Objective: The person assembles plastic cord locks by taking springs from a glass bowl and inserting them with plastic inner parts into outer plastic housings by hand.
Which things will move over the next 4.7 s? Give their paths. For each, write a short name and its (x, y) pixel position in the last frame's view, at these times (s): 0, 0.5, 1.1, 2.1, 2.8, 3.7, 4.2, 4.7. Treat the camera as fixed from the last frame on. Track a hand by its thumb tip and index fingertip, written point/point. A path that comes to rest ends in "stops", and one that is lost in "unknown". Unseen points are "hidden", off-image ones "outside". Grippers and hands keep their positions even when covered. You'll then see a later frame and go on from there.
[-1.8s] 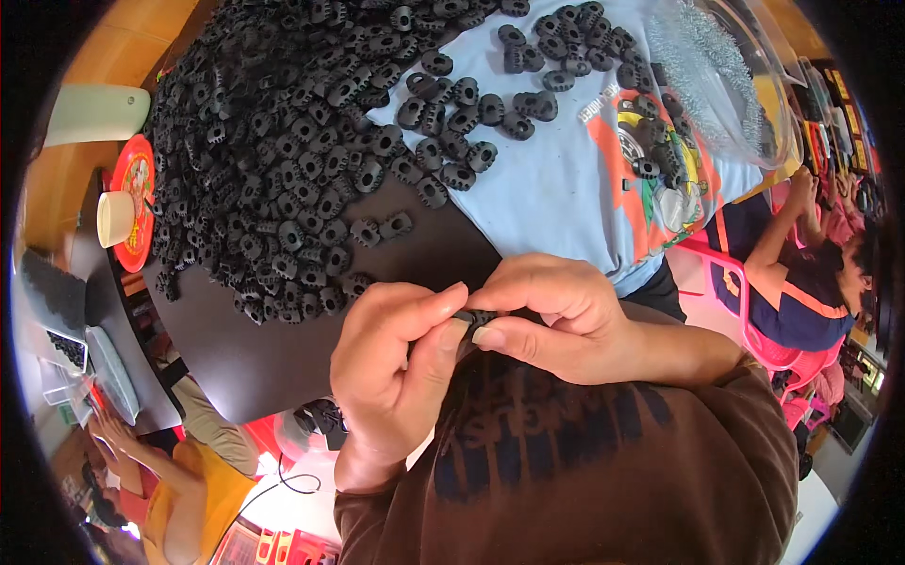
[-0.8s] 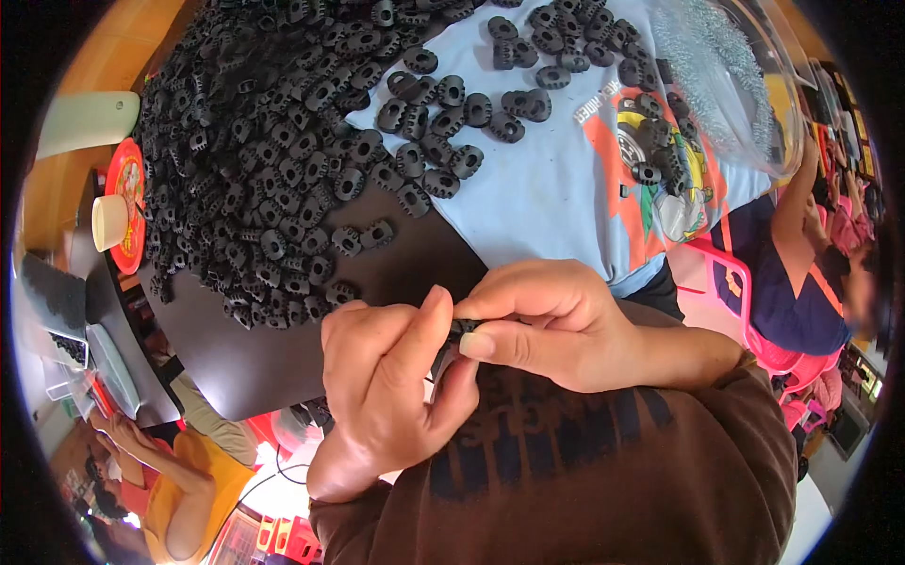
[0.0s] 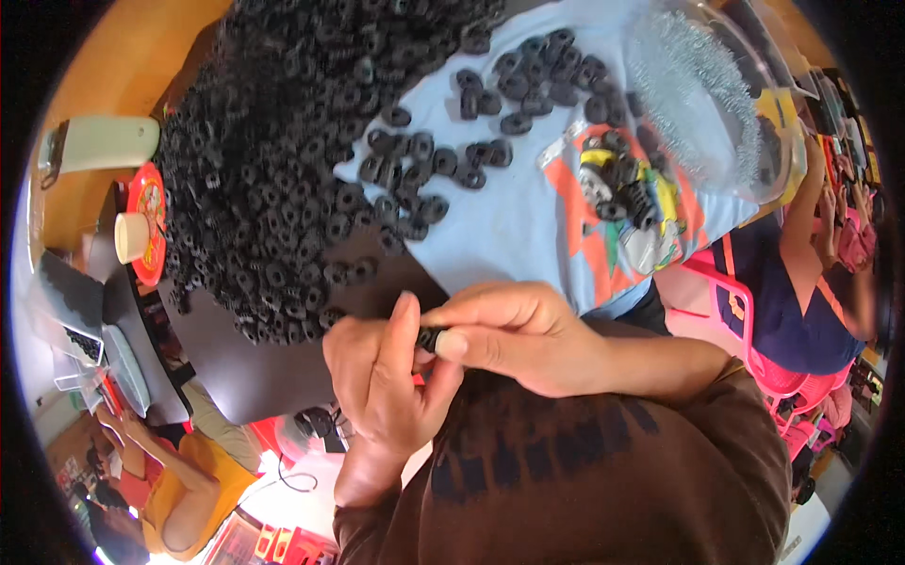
left hand: (448, 333)/(407, 295) (399, 315)/(367, 243) (228, 59)/(232, 30) (260, 343)/(233, 326) (209, 317)/(204, 305) (197, 335)/(196, 320) (225, 312)/(215, 303) (343, 366)/(338, 353)
right hand: (457, 341)/(420, 336) (452, 315)/(404, 336) (480, 327)/(437, 326) (483, 329)/(448, 324) (483, 329)/(451, 326) (486, 340)/(449, 335) (470, 347)/(434, 344) (438, 371)/(392, 318)

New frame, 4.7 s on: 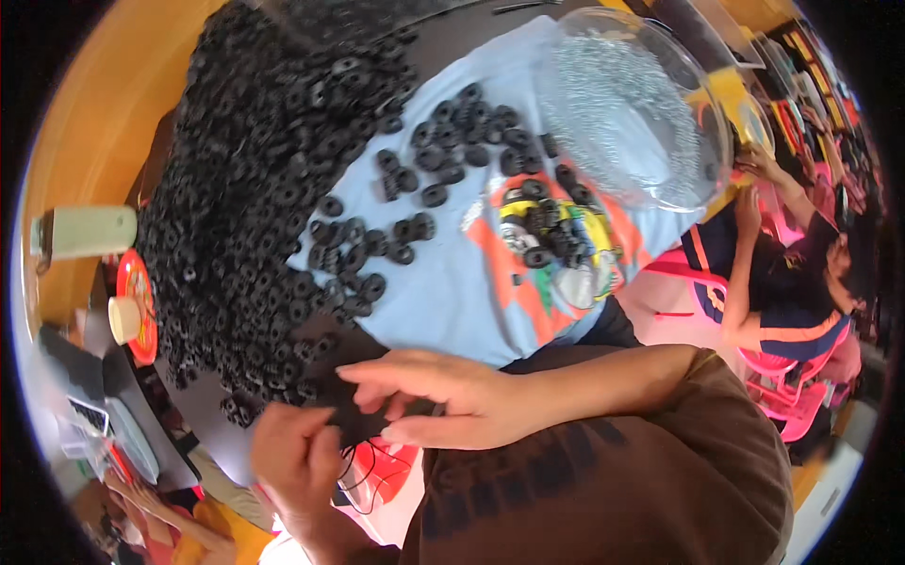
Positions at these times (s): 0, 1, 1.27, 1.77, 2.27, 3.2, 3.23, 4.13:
black cord lock housing: hidden (355, 434) (356, 435) (383, 427) (418, 416) (517, 547) (517, 546) (489, 465)
small metal spring: hidden hidden hidden (632, 183) (366, 452) (509, 549) (509, 547) (485, 466)
left hand: (321, 428)/(315, 417) (659, 183)/(648, 170) (645, 186)/(639, 169) (625, 159)/(609, 149) (341, 460)/(330, 437) (494, 546)/(497, 556) (493, 544)/(496, 555) (435, 480)/(428, 441)
right hand: (397, 426)/(350, 387) (369, 445)/(350, 432) (363, 447)/(345, 433) (379, 438)/(349, 429) (430, 412)/(402, 407) (538, 544)/(504, 543) (538, 543)/(505, 543) (503, 467)/(479, 458)

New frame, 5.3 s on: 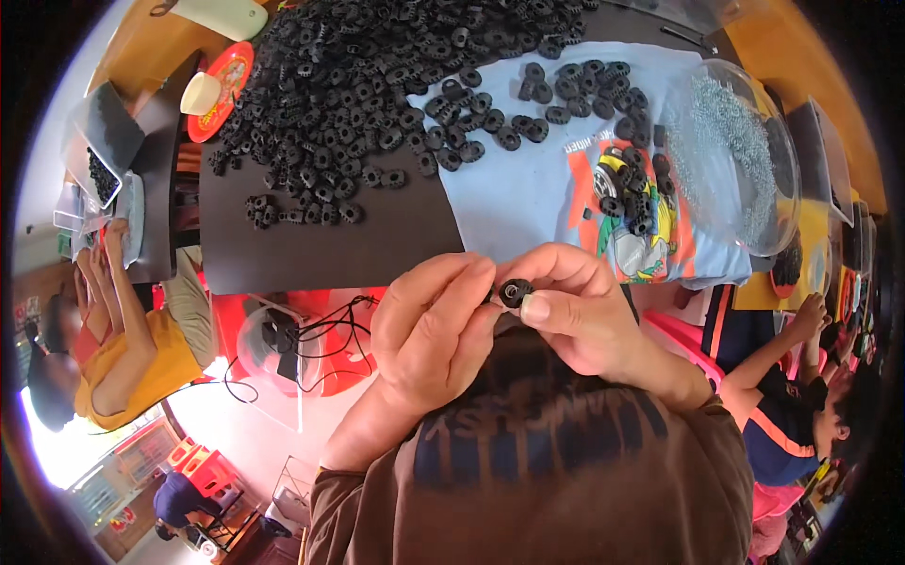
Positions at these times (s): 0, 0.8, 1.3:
left hand: (483, 294)/(482, 264) (480, 318)/(489, 276) (479, 315)/(493, 273)
right hand: (532, 303)/(508, 271) (524, 325)/(511, 294) (524, 330)/(513, 300)

